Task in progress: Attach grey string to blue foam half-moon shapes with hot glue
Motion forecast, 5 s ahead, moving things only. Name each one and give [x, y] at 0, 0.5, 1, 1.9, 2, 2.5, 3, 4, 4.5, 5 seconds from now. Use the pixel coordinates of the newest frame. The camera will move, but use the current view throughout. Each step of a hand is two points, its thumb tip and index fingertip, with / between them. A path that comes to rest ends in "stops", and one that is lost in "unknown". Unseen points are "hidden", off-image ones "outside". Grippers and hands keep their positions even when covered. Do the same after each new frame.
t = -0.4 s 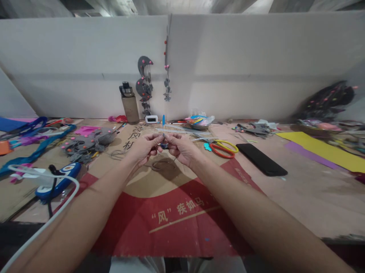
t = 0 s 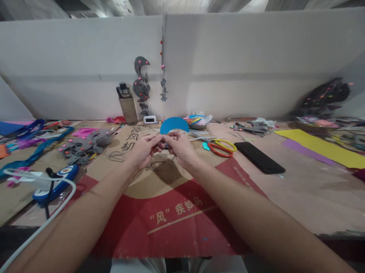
blue foam crescent: [173, 124] [160, 115] [146, 109] [144, 112] [143, 114] [143, 117] [152, 119] stops
blue hot glue gun: [163, 146] [163, 146] [166, 143] [170, 141] [173, 134] [181, 120] [166, 128] [166, 129] [166, 128] [169, 129]
grey string: [161, 160] [155, 158] [152, 156] stops
left hand: [164, 136]/[165, 139] [150, 128]/[151, 132] [138, 123]/[139, 125] [136, 125]/[138, 127] [136, 126]/[137, 128] [137, 129]/[138, 131] [150, 131]/[150, 136] [148, 130]/[148, 134] [147, 130]/[146, 133] [144, 127]/[145, 131]
right hand: [161, 134]/[169, 135] [158, 140]/[162, 142] unknown

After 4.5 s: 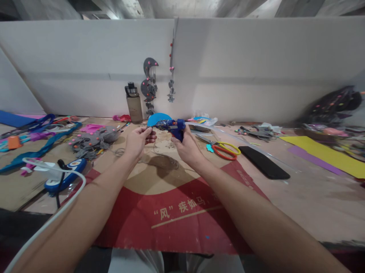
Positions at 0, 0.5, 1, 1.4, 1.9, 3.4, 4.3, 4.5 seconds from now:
blue foam crescent: [158, 118] [158, 115] [168, 120] [177, 124] [179, 122] [174, 131] [157, 118] [157, 117]
blue hot glue gun: [174, 127] [176, 128] [175, 144] [172, 143] stops
grey string: [157, 154] [157, 154] [159, 154] [166, 155] stops
left hand: [154, 128]/[153, 131] [151, 126]/[152, 129] [158, 129]/[160, 131] [165, 131]/[166, 130] [168, 131]/[167, 132] [169, 136]/[167, 142] [170, 132]/[169, 137] [169, 132]/[168, 137]
right hand: [174, 137]/[175, 125] [174, 137]/[176, 130] [177, 142]/[182, 142] [166, 133]/[168, 132] [172, 129]/[172, 132] [170, 136]/[168, 126] [172, 135]/[173, 128] [172, 135]/[173, 129]

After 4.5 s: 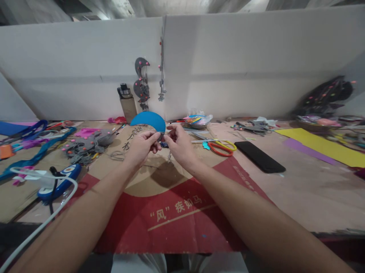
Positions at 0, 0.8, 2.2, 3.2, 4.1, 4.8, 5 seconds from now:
blue foam crescent: [149, 118] [145, 112] [136, 114] [134, 118] stops
blue hot glue gun: [164, 144] [164, 144] [175, 144] [171, 124] [165, 133] stops
grey string: [163, 158] [157, 157] [156, 154] [151, 151] stops
left hand: [162, 133]/[162, 138] [155, 129]/[157, 132] [148, 127]/[149, 131] [146, 130]/[145, 135] stops
right hand: [165, 135]/[166, 129] [168, 131]/[167, 129] [179, 135]/[182, 140] [168, 137]/[167, 135] [164, 142]/[165, 138] stops

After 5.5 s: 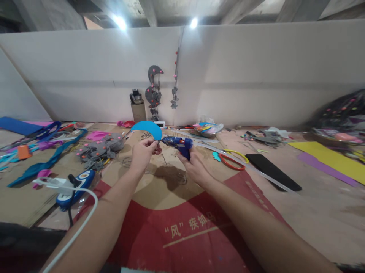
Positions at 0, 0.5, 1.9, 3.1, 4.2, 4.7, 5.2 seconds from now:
blue foam crescent: [148, 127] [146, 126] [157, 125] [165, 127] [170, 125] [157, 125] [157, 127]
blue hot glue gun: [181, 144] [181, 143] [172, 149] [172, 149] [172, 149] [179, 151] [187, 142]
grey string: [165, 162] [164, 161] [174, 168] [174, 167] [167, 162] [159, 165] [160, 166]
left hand: [159, 140]/[159, 145] [158, 138]/[156, 142] [166, 142]/[167, 146] [170, 144]/[165, 143] [163, 141]/[163, 141] [150, 138]/[149, 139] [151, 139]/[149, 140]
right hand: [180, 154]/[180, 147] [179, 153]/[180, 150] [172, 140]/[172, 142] [170, 141]/[170, 144] [169, 146]/[170, 149] [182, 150]/[186, 154] [184, 152]/[186, 147]

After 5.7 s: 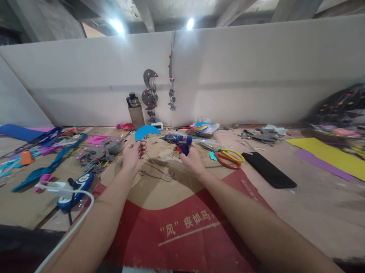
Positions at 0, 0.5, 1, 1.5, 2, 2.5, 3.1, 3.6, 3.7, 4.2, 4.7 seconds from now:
blue foam crescent: [147, 130] [151, 131] [152, 132] [160, 134] [162, 134] [162, 134] [162, 134] [160, 134] [160, 134] [157, 129] [155, 128]
blue hot glue gun: [180, 141] [175, 146] [174, 145] [173, 146] [172, 146] [172, 147] [173, 146] [173, 146] [173, 146] [179, 142] [181, 146]
left hand: [142, 142]/[142, 143] [145, 142]/[144, 143] [147, 142]/[146, 143] [153, 143]/[153, 146] [155, 144]/[154, 147] [155, 144]/[154, 147] [155, 144]/[154, 146] [154, 143]/[153, 145] [154, 142]/[152, 145] [150, 141]/[149, 142] [148, 140]/[147, 141]
right hand: [181, 154]/[176, 147] [176, 156]/[173, 150] [174, 155]/[171, 150] [172, 155]/[171, 152] [172, 155]/[172, 152] [172, 154]/[172, 150] [173, 154]/[173, 152] [173, 154]/[173, 151] [173, 154]/[173, 150] [178, 150]/[179, 145] [181, 152]/[183, 152]

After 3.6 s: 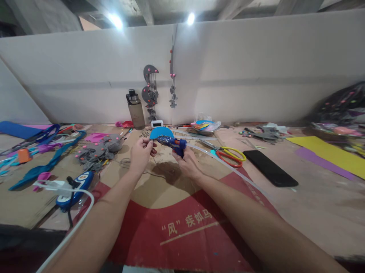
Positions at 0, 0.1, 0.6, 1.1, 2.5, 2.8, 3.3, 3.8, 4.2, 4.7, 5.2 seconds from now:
blue foam crescent: [161, 131] [161, 131] [157, 126] [155, 125] [172, 131] [174, 133] [178, 134] [179, 134] [181, 134] [180, 145] [165, 137]
blue hot glue gun: [175, 144] [174, 144] [181, 140] [182, 144] [189, 149] [189, 149] hidden hidden hidden hidden hidden
grey string: [157, 166] [157, 166] [157, 165] [157, 165] [168, 162] [171, 168] [170, 169] [170, 170] [171, 170] [184, 169] [184, 170]
left hand: [154, 141]/[153, 143] [154, 140]/[153, 143] [151, 138]/[150, 140] [149, 138]/[147, 139] [161, 142]/[161, 142] [163, 143]/[163, 143] [165, 143]/[166, 144] [167, 144]/[167, 146] [167, 144]/[167, 146] [168, 146]/[169, 152] [176, 150]/[174, 153]
right hand: [174, 152]/[174, 149] [174, 152]/[174, 149] [179, 148]/[180, 143] [182, 150]/[184, 150] [166, 147]/[168, 143] [166, 145]/[166, 144] [174, 141]/[172, 144] [175, 142]/[173, 144] [173, 142]/[172, 144] [172, 146]/[171, 140] [173, 146]/[175, 140]

